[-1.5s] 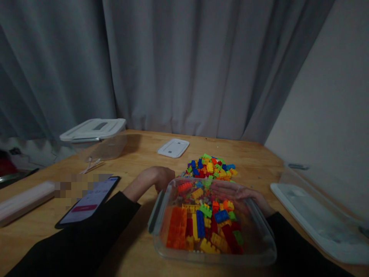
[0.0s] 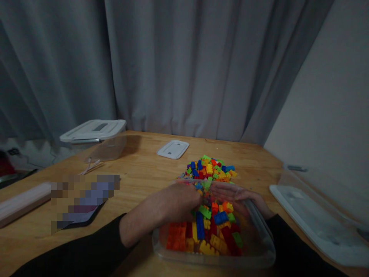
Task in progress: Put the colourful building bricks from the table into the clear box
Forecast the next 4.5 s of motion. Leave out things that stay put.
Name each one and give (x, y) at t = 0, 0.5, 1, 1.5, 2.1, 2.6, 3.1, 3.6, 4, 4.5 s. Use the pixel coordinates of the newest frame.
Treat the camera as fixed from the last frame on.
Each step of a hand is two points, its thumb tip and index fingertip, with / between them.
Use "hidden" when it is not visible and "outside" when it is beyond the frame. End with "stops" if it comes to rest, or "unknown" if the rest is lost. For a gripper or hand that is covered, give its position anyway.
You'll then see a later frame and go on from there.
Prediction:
left hand: (194, 217)/(197, 215) (197, 186)/(191, 187) (175, 175)/(177, 178) (181, 187)/(180, 189) (178, 187)/(180, 189) (181, 189)/(180, 190) (180, 189)/(180, 190) (182, 187)/(181, 188) (179, 191)/(179, 191) (178, 191)/(178, 191)

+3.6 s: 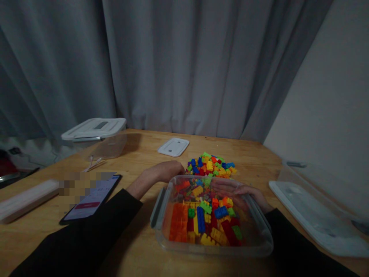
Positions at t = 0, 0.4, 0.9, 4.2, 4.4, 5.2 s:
long orange brick: (183, 185) (184, 185) (184, 185) hidden (193, 232) (195, 224)
left hand: (183, 184)/(182, 184) (180, 187)/(180, 187) (179, 187)/(179, 187) (195, 227)/(193, 224) (193, 222)/(195, 225) (186, 167)/(187, 168)

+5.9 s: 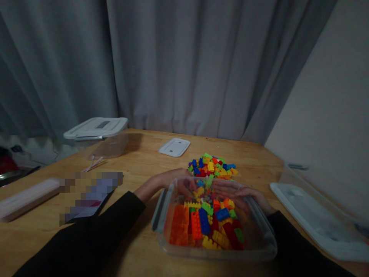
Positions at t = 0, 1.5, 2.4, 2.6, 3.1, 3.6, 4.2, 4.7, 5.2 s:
yellow brick: hidden hidden (185, 169) (191, 163) (200, 204) (199, 204) (197, 204) stops
left hand: (193, 200)/(194, 195) (178, 186)/(179, 186) (186, 173)/(185, 171) (192, 166)/(190, 163) (200, 207)/(215, 209) (199, 204)/(212, 203) (200, 196)/(217, 200) (202, 190)/(203, 192) (190, 158)/(190, 159)

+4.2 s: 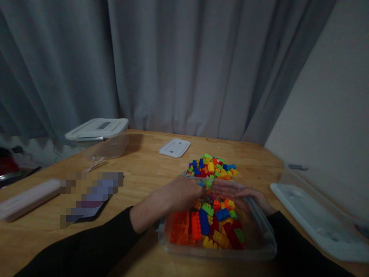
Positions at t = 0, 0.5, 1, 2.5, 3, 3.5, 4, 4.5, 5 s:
dark blue brick: (195, 163) (195, 163) (195, 163) (195, 163) (195, 161) (195, 159) (196, 158) (198, 148) (210, 182)
left hand: (200, 196)/(217, 200) (202, 190)/(203, 192) (190, 158)/(190, 160) unknown

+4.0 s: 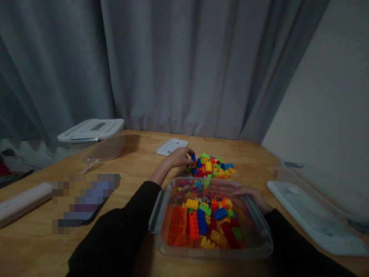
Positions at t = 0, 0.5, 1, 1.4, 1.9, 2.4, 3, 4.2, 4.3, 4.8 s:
dark blue brick: (193, 158) (194, 147) (205, 183) (204, 194) (201, 195) (195, 205) (195, 211) (190, 214) stops
left hand: (194, 162)/(194, 156) (195, 154)/(198, 145) (206, 194)/(220, 190) (206, 201)/(218, 207) (206, 207)/(207, 203) (194, 214)/(207, 209) (196, 222)/(204, 214) (205, 204)/(202, 202) (201, 170)/(201, 171) (193, 176)/(196, 172)

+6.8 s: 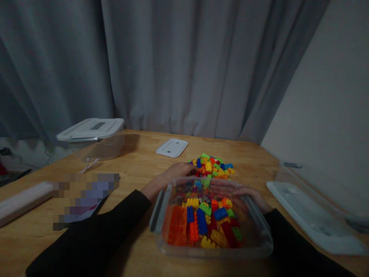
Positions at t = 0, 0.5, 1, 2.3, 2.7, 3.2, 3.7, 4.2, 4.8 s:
red brick: hidden hidden hidden hidden hidden (193, 172) (194, 168) (198, 168) (196, 219)
left hand: (198, 178)/(197, 178) (200, 181)/(194, 176) (196, 175)/(192, 175) (195, 173)/(196, 172) (195, 177)/(197, 173) (192, 173)/(194, 171) (192, 170)/(193, 168) (196, 167)/(197, 167) (199, 218)/(218, 210)

